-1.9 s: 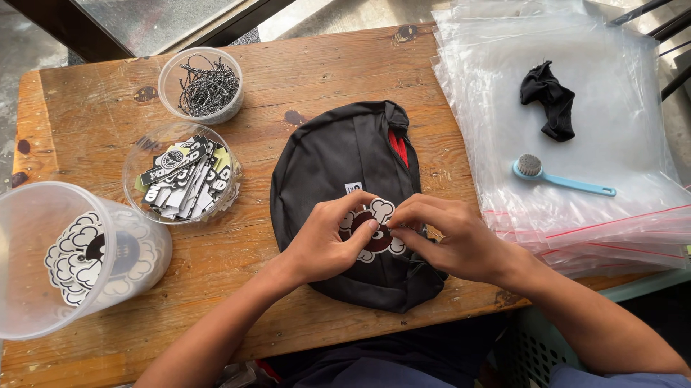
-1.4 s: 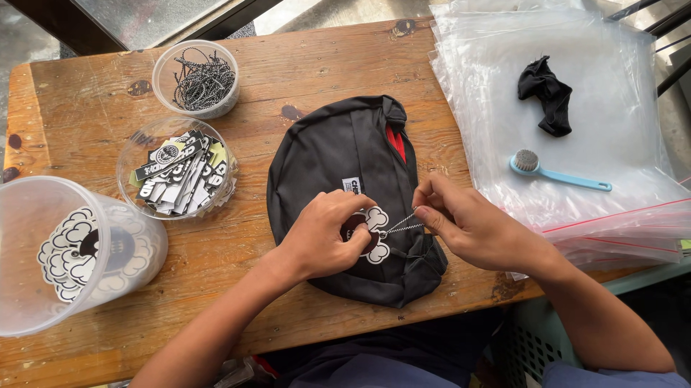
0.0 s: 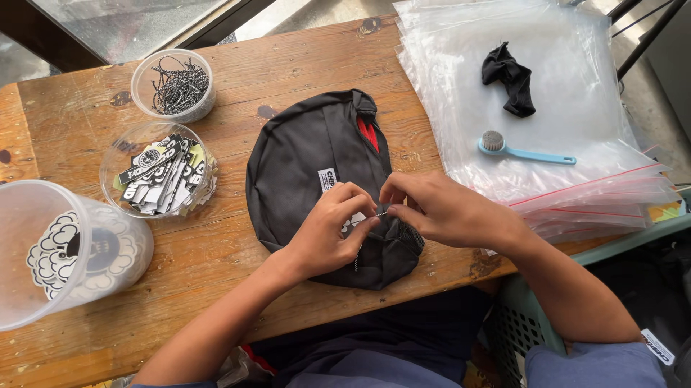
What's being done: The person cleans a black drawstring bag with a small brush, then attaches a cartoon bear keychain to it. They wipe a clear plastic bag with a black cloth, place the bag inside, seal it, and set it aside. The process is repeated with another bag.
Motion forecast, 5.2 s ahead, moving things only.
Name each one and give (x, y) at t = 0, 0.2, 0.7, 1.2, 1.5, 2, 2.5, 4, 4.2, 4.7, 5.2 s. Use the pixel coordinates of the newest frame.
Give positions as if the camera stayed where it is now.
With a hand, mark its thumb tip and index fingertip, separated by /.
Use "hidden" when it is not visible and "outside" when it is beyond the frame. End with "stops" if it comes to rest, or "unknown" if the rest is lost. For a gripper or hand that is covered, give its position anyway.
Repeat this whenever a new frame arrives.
cartoon bear keychain tag: (354, 222) (358, 222) (353, 217) (342, 214) (338, 212) stops
left hand: (375, 219)/(370, 224) (384, 221)/(382, 203) (373, 204)/(375, 206) (385, 211)/(385, 212) (399, 222)/(399, 222) (398, 218)/(404, 216) (404, 224)/(404, 226) (403, 222)/(398, 226) (403, 223)/(399, 225) stops
right hand: (389, 209)/(387, 207) (389, 211)/(386, 203) (387, 239)/(399, 227) (393, 221)/(407, 222) (416, 209)/(417, 186) (428, 207)/(424, 193) (419, 210)/(417, 195) (410, 232)/(417, 232) (412, 228)/(417, 234) (407, 229)/(418, 235) (415, 230)/(423, 236)

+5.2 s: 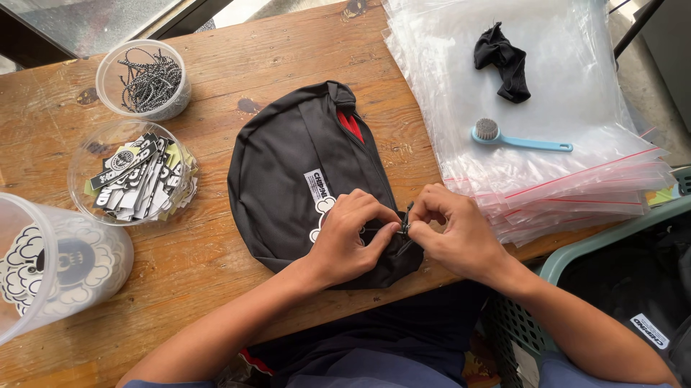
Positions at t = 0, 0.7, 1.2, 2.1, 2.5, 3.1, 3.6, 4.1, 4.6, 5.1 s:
cartoon bear keychain tag: (325, 217) (356, 226) (362, 240) (356, 237) stops
left hand: (396, 223)/(396, 225) (356, 239)/(353, 225) (373, 229)/(363, 233) (372, 228)/(373, 225) (375, 227)/(368, 215) (365, 234)/(370, 226) (371, 228)/(377, 225) (374, 225)/(366, 218) (373, 228)/(366, 219) (374, 234)/(366, 217)
right hand: (408, 228)/(416, 235) (414, 224)/(414, 231) (394, 221)/(392, 228) (386, 215)/(376, 215) (386, 215)/(377, 207) (385, 214)/(379, 202) (384, 216)/(377, 210) (381, 219)/(372, 217) (380, 225)/(372, 226) (380, 222)/(377, 232)

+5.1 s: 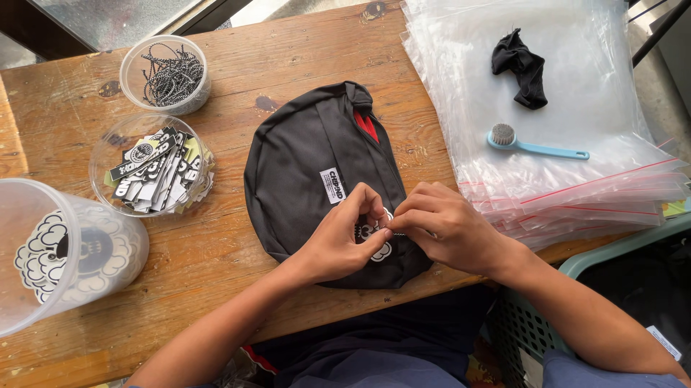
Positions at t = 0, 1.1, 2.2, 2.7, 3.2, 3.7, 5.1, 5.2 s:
left hand: (388, 234)/(382, 216) (386, 217)/(383, 229) (390, 222)/(391, 224) (388, 225)/(391, 224) (387, 223)/(388, 228) stops
right hand: (396, 223)/(392, 232) (398, 220)/(400, 223) (398, 218)/(398, 230) (396, 214)/(398, 229) (399, 211)/(404, 220) (394, 226)/(399, 231) stops

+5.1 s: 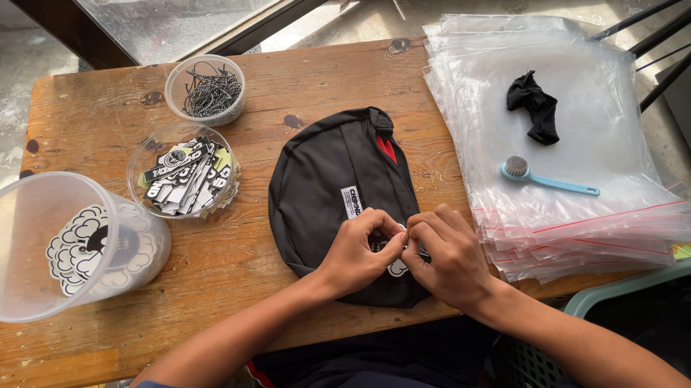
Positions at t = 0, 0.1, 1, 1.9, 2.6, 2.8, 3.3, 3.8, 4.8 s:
black zippered bag with red lining: (347, 202) (347, 202) (347, 202) (347, 202) (347, 202) (347, 202) (347, 202) (347, 202) (363, 177)
cartoon bear keychain tag: (390, 250) (390, 251) (387, 260) (387, 259) (391, 257) (393, 257) (393, 257) (389, 246) (655, 361)
left hand: (405, 240)/(401, 242) (405, 238)/(401, 242) (400, 236)/(404, 238) (403, 232)/(399, 242) (402, 236)/(402, 244) (403, 239)/(403, 244) (400, 239)/(402, 241) (397, 264)/(400, 237) (348, 294)/(347, 285)
right hand: (417, 234)/(414, 244) (415, 235)/(417, 245) (416, 236)/(413, 242) (414, 234)/(412, 240) (418, 240)/(419, 242) (418, 236)/(420, 239) (415, 244)/(418, 248) (419, 213)/(421, 209) (428, 140)/(432, 111)

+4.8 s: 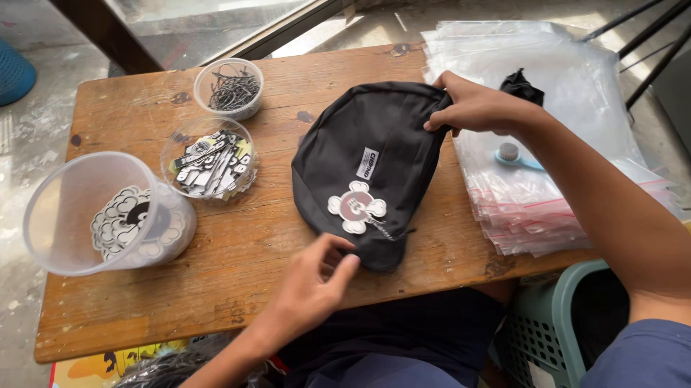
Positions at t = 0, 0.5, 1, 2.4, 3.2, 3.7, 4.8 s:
black zippered bag with red lining: (369, 167) (551, 211) outside (653, 347) stops
small blue brush: (520, 161) (520, 161) (520, 161) (521, 165) (563, 141) (557, 150) (557, 150)
black cloth: (521, 88) (521, 88) (521, 88) (521, 88) (521, 88) (521, 88) (320, 199)
clear plastic zip bag: (529, 124) (529, 124) (529, 124) (537, 137) (494, 134) (377, 158) (371, 167)
left hand: (357, 260)/(356, 253) (472, 183)/(465, 187) outside (511, 195)/(523, 192) (448, 181)/(455, 183) (320, 236)/(338, 217) (321, 224)/(302, 149)
right hand: (427, 125)/(430, 102) outside outside (548, 167)/(540, 160) (580, 154)/(583, 156) (427, 143)/(444, 121) (327, 199)/(312, 191)

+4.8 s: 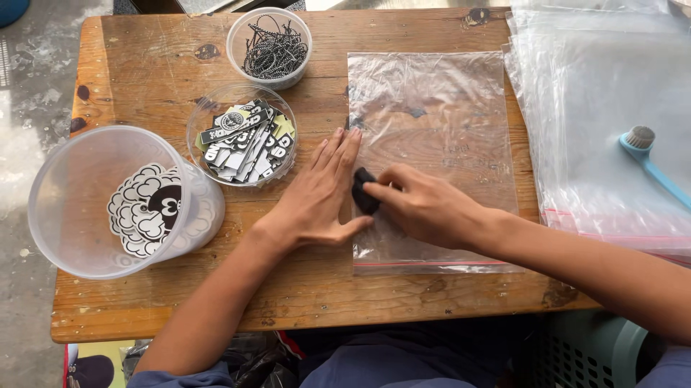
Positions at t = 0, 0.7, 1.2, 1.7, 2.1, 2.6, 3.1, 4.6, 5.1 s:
black cloth: (365, 191) (371, 58) (404, 80) (373, 204) (477, 91) (427, 174) (426, 211) (358, 240) (336, 94)
left hand: (372, 227)/(361, 138) (377, 220)/(370, 148) (377, 231)/(367, 165) (383, 248)/(368, 161) (382, 252)/(368, 168) (382, 265)/(380, 176) (381, 263)/(379, 177) (343, 204)/(377, 153) (366, 241)/(355, 143)
right hand: (385, 202)/(369, 191) (382, 57)/(372, 39) (414, 87)/(412, 71) (395, 207)/(382, 195) (498, 102)/(491, 88) (447, 190)/(447, 178) (449, 236)/(444, 225) (383, 249)/(366, 247) (346, 98)/(338, 91)

